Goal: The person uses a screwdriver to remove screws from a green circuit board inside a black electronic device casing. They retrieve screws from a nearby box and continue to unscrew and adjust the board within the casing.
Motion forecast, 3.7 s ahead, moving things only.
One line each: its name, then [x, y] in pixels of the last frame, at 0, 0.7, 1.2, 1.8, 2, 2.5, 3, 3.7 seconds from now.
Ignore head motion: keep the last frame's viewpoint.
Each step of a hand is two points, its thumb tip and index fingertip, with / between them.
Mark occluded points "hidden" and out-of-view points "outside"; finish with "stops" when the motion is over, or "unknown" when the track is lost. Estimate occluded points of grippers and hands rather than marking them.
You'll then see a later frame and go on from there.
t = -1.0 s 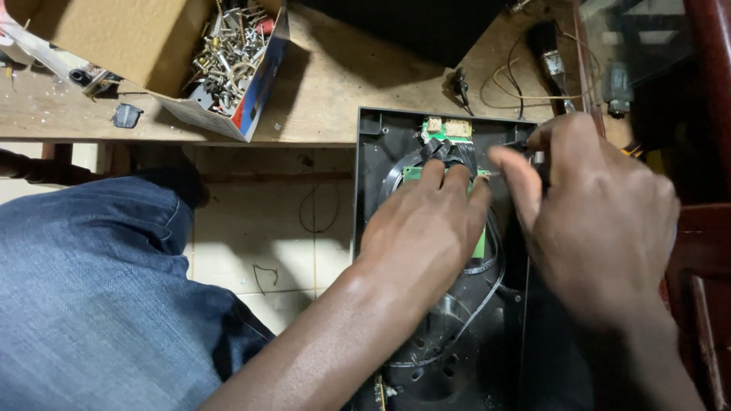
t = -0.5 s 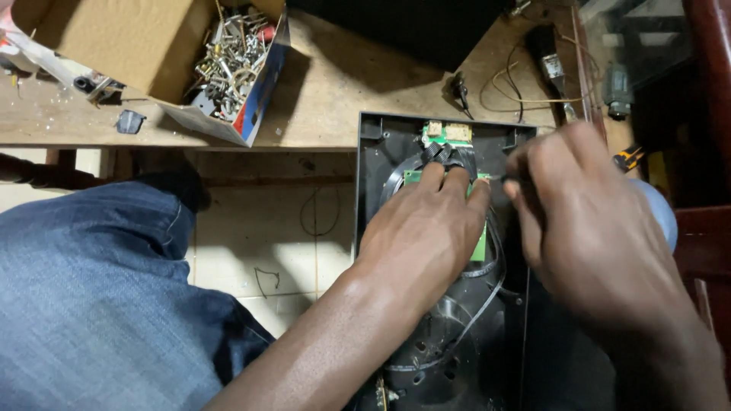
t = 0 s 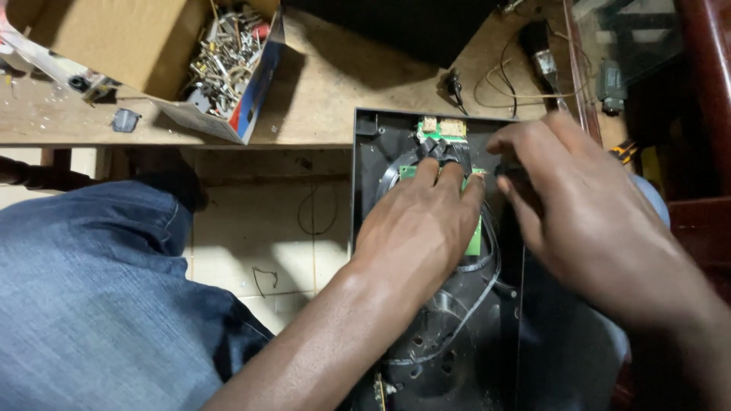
black-handled screwdriver: [514, 169] [543, 152] [528, 161] [561, 140] [591, 118] [545, 157] [539, 154] [533, 155]
left hand: [441, 222]/[468, 181] [442, 223]/[479, 170] [439, 227]/[478, 175] [408, 185]/[431, 167] [137, 26]/[116, 35] [139, 121]/[172, 125] [172, 106]/[180, 107] [164, 59]/[158, 69]
right hand: [507, 192]/[496, 148] [506, 151]/[555, 152] [515, 168]/[519, 153] [523, 143]/[550, 126] [569, 105]/[587, 95] [540, 125]/[544, 138] [533, 121]/[542, 133] [525, 122]/[535, 136]

